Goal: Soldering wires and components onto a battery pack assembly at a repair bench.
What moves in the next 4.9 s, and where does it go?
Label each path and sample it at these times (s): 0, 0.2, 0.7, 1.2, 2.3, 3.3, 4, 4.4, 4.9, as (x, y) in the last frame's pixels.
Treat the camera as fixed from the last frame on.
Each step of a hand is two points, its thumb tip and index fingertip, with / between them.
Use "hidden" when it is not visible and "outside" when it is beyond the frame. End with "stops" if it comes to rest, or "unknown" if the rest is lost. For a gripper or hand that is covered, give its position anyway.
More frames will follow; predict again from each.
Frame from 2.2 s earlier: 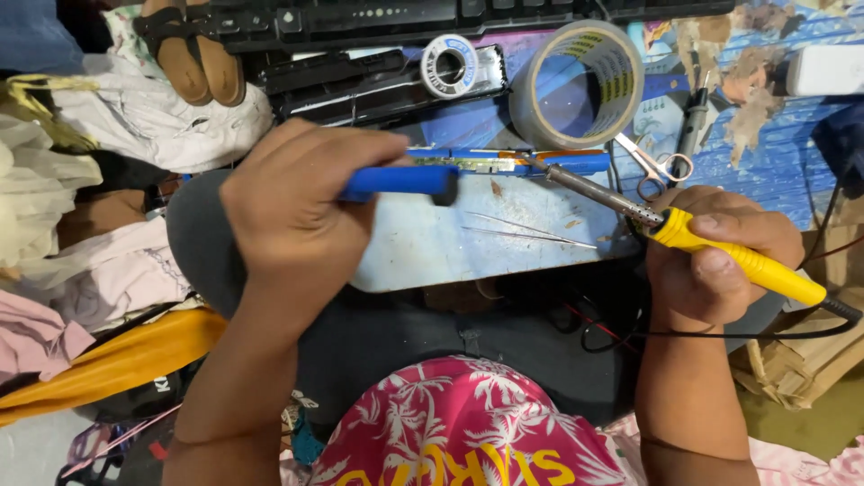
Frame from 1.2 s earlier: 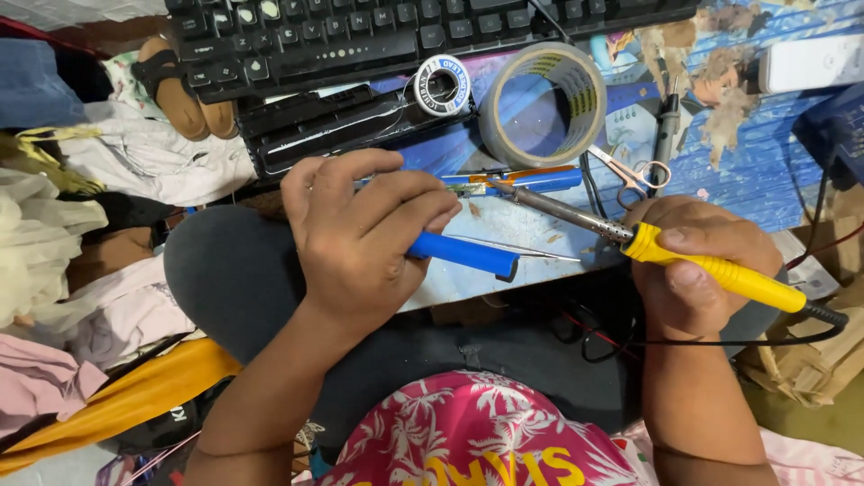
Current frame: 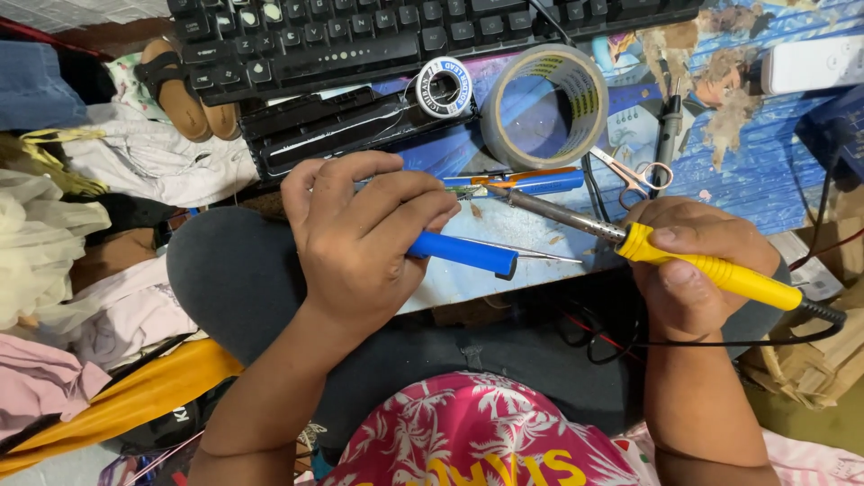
blue desoldering pump: (419, 244) (416, 244) (343, 208) (321, 189) (320, 223) (232, 205) (302, 226) (232, 315) (191, 318)
left hand: (422, 191)/(445, 204) (432, 190)/(443, 201) (391, 168)/(395, 173) (363, 152)/(369, 140) (339, 222)/(367, 186) (277, 184)/(250, 149) (288, 242)/(332, 184) (136, 357)/(283, 336) (122, 350)/(238, 287)

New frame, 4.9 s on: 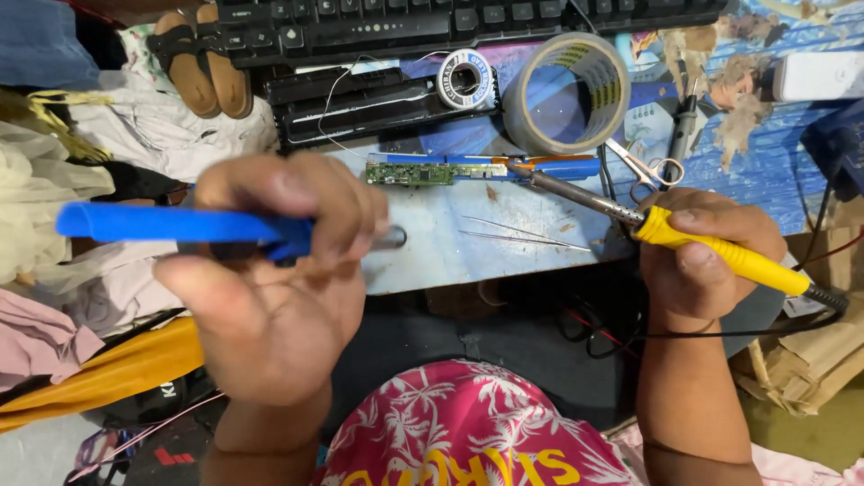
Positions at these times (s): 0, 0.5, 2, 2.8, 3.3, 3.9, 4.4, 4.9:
yellow soldering iron: (664, 228) (662, 230) (661, 229) (659, 228) (660, 229) (686, 221) stops
blue desoldering pump: (263, 232) (360, 124) (415, 95) (420, 91) (422, 99) (353, 121) (391, 173) (360, 172)
left hand: (205, 249)/(303, 212) (398, 152)/(365, 58) (432, 113)/(405, 21) (443, 124)/(419, 34) (452, 122)/(439, 39) (407, 142)/(384, 31) (289, 176)/(431, 219) (377, 187)/(455, 114)
right hand: (691, 246)/(677, 219) (690, 247)/(675, 222) (690, 245)/(676, 221) (689, 246)/(675, 222) (689, 247)/(675, 221) (722, 240)/(709, 215) (719, 240)/(700, 214) (717, 242)/(697, 212)

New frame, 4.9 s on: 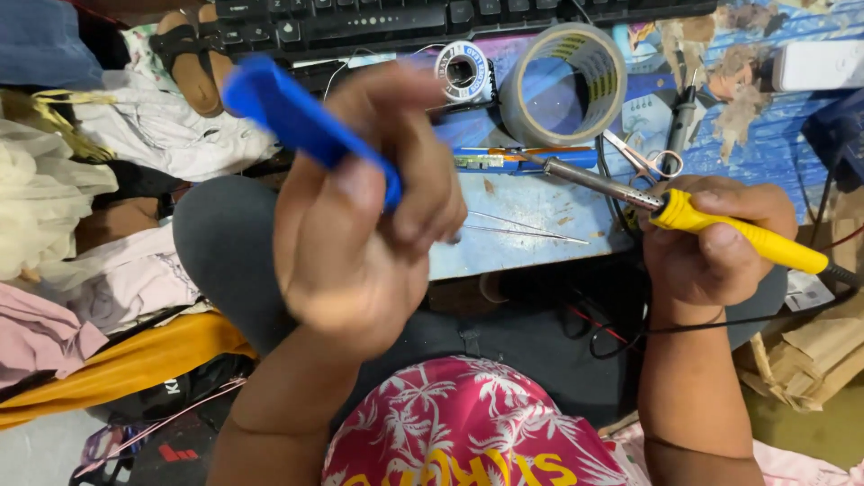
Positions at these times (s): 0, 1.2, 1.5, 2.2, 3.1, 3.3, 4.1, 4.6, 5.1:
yellow soldering iron: (682, 212) (664, 209) (663, 208) (661, 208) (660, 207) (661, 207) (690, 207) (686, 206) (682, 211)
blue desoldering pump: (351, 155) (411, 80) (414, 79) (414, 77) (424, 84) (423, 83) (287, 122) (399, 115) (368, 189)
left hand: (367, 169)/(445, 98) (385, 75)/(450, 66) (382, 73)/(448, 66) (427, 97)/(455, 64) (457, 128)/(459, 70) (457, 131)/(452, 76) (346, 148)/(300, 74) (425, 141)/(430, 60) (314, 191)/(402, 249)
right hand: (715, 232)/(695, 203) (696, 223)/(679, 195) (696, 223)/(677, 194) (695, 221)/(677, 193) (695, 223)/(678, 194) (695, 223)/(679, 194) (728, 221)/(710, 193) (721, 224)/(705, 197) (716, 228)/(698, 202)

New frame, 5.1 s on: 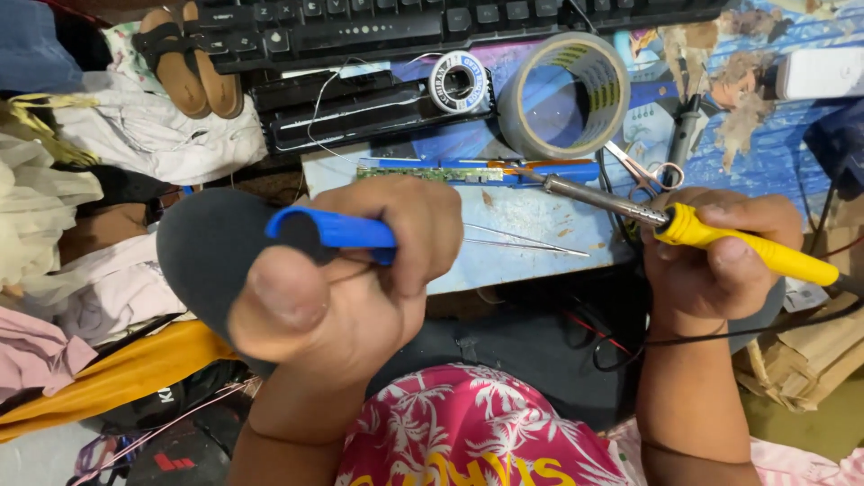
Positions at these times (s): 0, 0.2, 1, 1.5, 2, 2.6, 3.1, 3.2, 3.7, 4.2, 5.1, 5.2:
yellow soldering iron: (687, 227) (685, 224) (668, 225) (668, 225) (667, 225) (667, 224) (667, 223) (667, 223) (701, 221) (680, 223) stops
blue desoldering pump: (365, 238) (364, 229) (424, 101) (427, 99) (428, 95) (426, 95) (435, 97) (437, 96) (404, 92) (360, 127) (421, 269) (438, 281)
left hand: (305, 261)/(401, 290) (372, 246)/(425, 266) (462, 146)/(467, 87) (466, 140)/(468, 84) (470, 134)/(468, 83) (467, 134)/(465, 83) (473, 132)/(473, 85) (474, 132)/(474, 84) (452, 135)/(436, 79) (412, 162)/(393, 81) (444, 289)/(448, 246) (441, 295)/(453, 265)
right hand: (723, 245)/(703, 217) (723, 244)/(701, 215) (703, 242)/(685, 213) (704, 243)/(684, 213) (704, 242)/(685, 215) (701, 241)/(683, 212) (702, 242)/(683, 213) (702, 242)/(684, 213) (735, 238)/(714, 210) (718, 240)/(696, 212) (722, 244)/(701, 217) (721, 243)/(702, 217)

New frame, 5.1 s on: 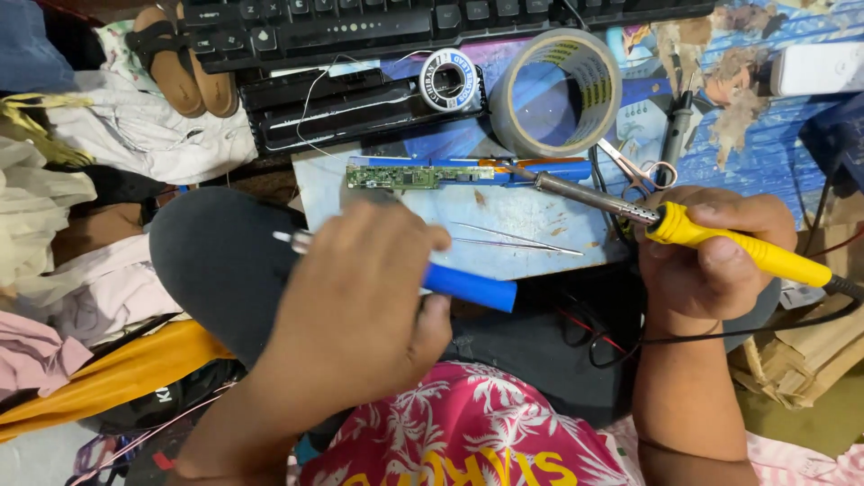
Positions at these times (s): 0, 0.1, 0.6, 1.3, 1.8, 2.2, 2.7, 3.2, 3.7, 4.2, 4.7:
yellow soldering iron: (678, 227) (675, 226) (678, 226) (670, 245) (657, 252) (650, 252) (644, 278) (718, 266) (669, 250) (668, 248) (698, 240)
blue desoldering pump: (412, 271) (430, 283) (418, 269) (446, 251) stops
left hand: (435, 291)/(439, 248) (433, 297)/(445, 266) (466, 273)/(461, 251) (477, 173)/(464, 163) (473, 172)/(466, 167) stops
right hand: (715, 245)/(694, 217) (713, 244)/(695, 217) (712, 246)/(695, 215) (697, 265)/(681, 241) (683, 274)/(671, 253) (677, 274)/(663, 254) (676, 311)/(662, 267) (776, 292)/(743, 263) (723, 262)/(692, 240) (718, 254)/(688, 231) (740, 245)/(706, 225)

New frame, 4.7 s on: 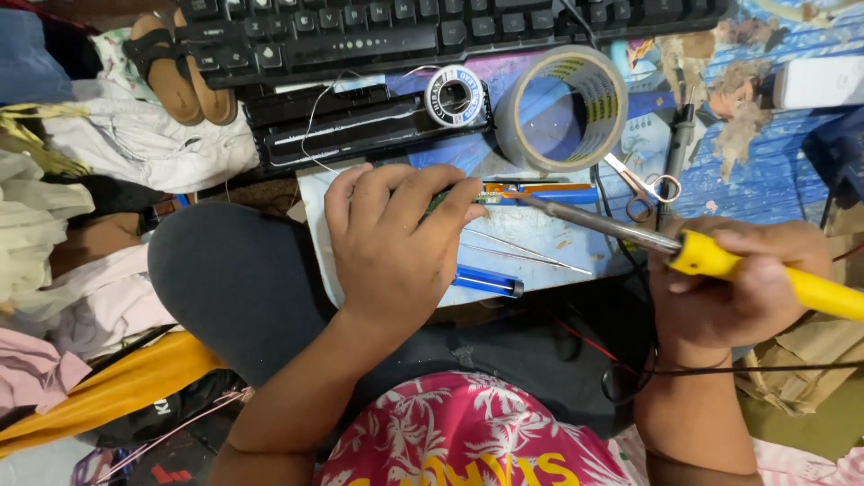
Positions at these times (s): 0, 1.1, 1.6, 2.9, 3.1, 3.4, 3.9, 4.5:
yellow soldering iron: (705, 257) (685, 256) (689, 256) (696, 244) (695, 244) (696, 245) (695, 246) (708, 237)
blue battery pack with circuit board: (487, 193) (471, 206) (472, 200) (496, 184) (495, 184) (493, 192) (484, 196) (479, 200)
left hand: (481, 191)/(472, 187) (479, 215)/(467, 207) (479, 209)/(474, 212) (488, 179)/(479, 180) (489, 175)/(479, 177) (486, 176)/(479, 178) (475, 180)/(473, 170) (467, 190)/(469, 184)
right hand: (748, 263)/(712, 241) (736, 264)/(709, 247) (738, 264)/(715, 247) (746, 258)/(722, 237) (745, 258)/(724, 235) (746, 259)/(722, 235) (744, 260)/(725, 235) (739, 266)/(737, 233)

